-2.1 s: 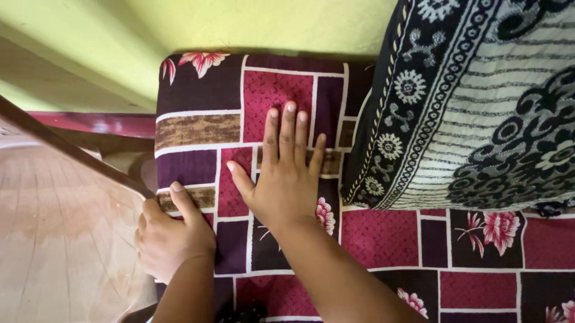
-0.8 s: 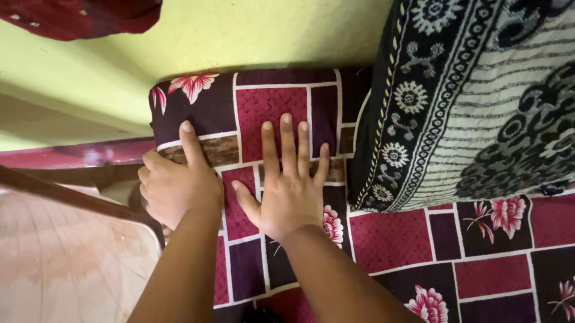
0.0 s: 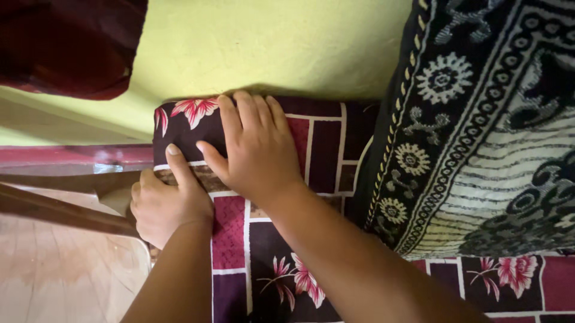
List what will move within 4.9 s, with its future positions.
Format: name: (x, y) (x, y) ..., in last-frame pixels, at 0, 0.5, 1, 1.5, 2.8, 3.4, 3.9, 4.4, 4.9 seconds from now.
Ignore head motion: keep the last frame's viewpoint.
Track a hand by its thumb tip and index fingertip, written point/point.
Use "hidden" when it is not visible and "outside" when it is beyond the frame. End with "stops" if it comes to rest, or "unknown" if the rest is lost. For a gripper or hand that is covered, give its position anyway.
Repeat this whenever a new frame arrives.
pink and purple floral patchwork bedsheet: (314, 188) (314, 184) (309, 182) (311, 180) (367, 268) outside outside outside outside
left hand: (173, 148)/(158, 173) (172, 146)/(156, 171) (162, 149)/(157, 170) (160, 149)/(155, 172) (162, 147)/(143, 167) (185, 144)/(141, 155) (189, 164)/(155, 170) (164, 176)/(155, 162) (210, 205)/(145, 188)
right hand: (201, 144)/(225, 95) (193, 125)/(220, 103) (171, 149)/(192, 100) (174, 146)/(197, 104) (223, 176)/(240, 120) (229, 215)/(282, 188) (235, 222)/(286, 195) (239, 222)/(289, 195) (234, 221)/(288, 200)

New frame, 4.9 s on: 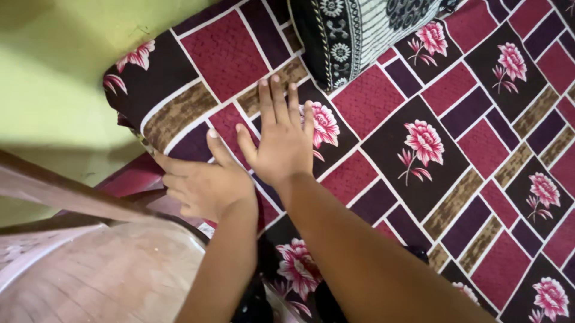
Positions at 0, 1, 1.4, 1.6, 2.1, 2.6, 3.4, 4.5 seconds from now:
pink and purple floral patchwork bedsheet: (386, 153) (472, 231) (456, 251) (446, 253) (446, 262) (460, 293) (478, 303) outside
left hand: (213, 133)/(151, 157) (268, 192)/(222, 168) (272, 196)/(225, 177) (271, 194)/(226, 174) (276, 194)/(229, 173) (269, 277)/(288, 231) (269, 267)/(303, 230) (319, 312)/(342, 275)
right hand: (240, 128)/(267, 81) (272, 292)/(326, 209) (288, 260)/(313, 217) (292, 260)/(308, 222) (293, 278)/(317, 238) (291, 295)/(309, 243) outside/(314, 283) outside/(376, 317)

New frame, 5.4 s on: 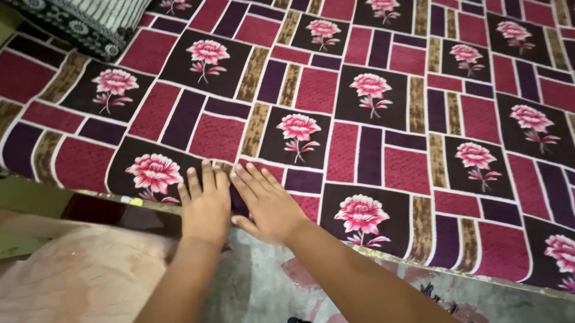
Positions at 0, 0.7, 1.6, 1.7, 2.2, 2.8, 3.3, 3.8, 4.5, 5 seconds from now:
pink and purple floral patchwork bedsheet: (323, 121) (344, 126) (343, 137) (349, 136) (359, 138) (363, 134) (382, 134) (419, 135) (443, 139) (459, 130)
left hand: (229, 205)/(215, 166) (283, 229)/(279, 169) (282, 228)/(276, 175) (288, 229)/(279, 173) (316, 240)/(315, 176) (318, 235)/(311, 181) (313, 233)/(308, 177) (344, 242)/(335, 185) (357, 244)/(360, 236) (378, 251)/(366, 190)
right hand: (235, 219)/(236, 173) (290, 230)/(288, 179) (289, 228)/(287, 185) (294, 231)/(290, 185) (320, 241)/(336, 172) (321, 238)/(337, 175) (328, 237)/(335, 177) (372, 252)/(359, 211) (398, 246)/(397, 246) (409, 257)/(404, 223)

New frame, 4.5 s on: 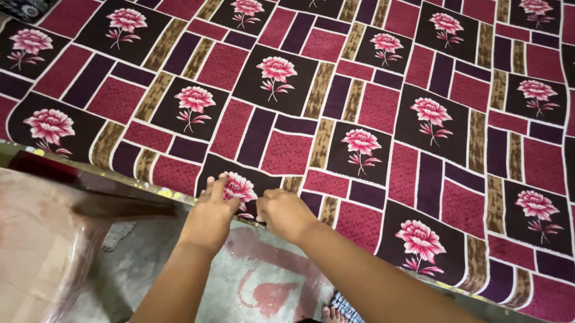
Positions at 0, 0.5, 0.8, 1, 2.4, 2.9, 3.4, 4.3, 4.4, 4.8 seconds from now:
pink and purple floral patchwork bedsheet: (323, 121) (344, 114) (348, 115) (347, 115) (381, 147) (383, 144) (400, 150) (440, 145) (435, 143) (414, 126)
left hand: (229, 208)/(236, 202) (246, 216)/(248, 162) (249, 218)/(257, 156) (252, 220)/(265, 155) (311, 240)/(301, 179) (309, 235)/(319, 192) (331, 238)/(327, 190) (347, 231)/(347, 200) (343, 231)/(346, 205) (353, 242)/(339, 207)
right hand: (264, 214)/(264, 214) (272, 224)/(273, 194) (274, 226)/(273, 191) (274, 226)/(273, 192) (341, 217)/(351, 179) (341, 218)/(348, 179) (341, 217)/(349, 178) (363, 243)/(350, 201) (360, 236)/(351, 202) (370, 255)/(353, 208)

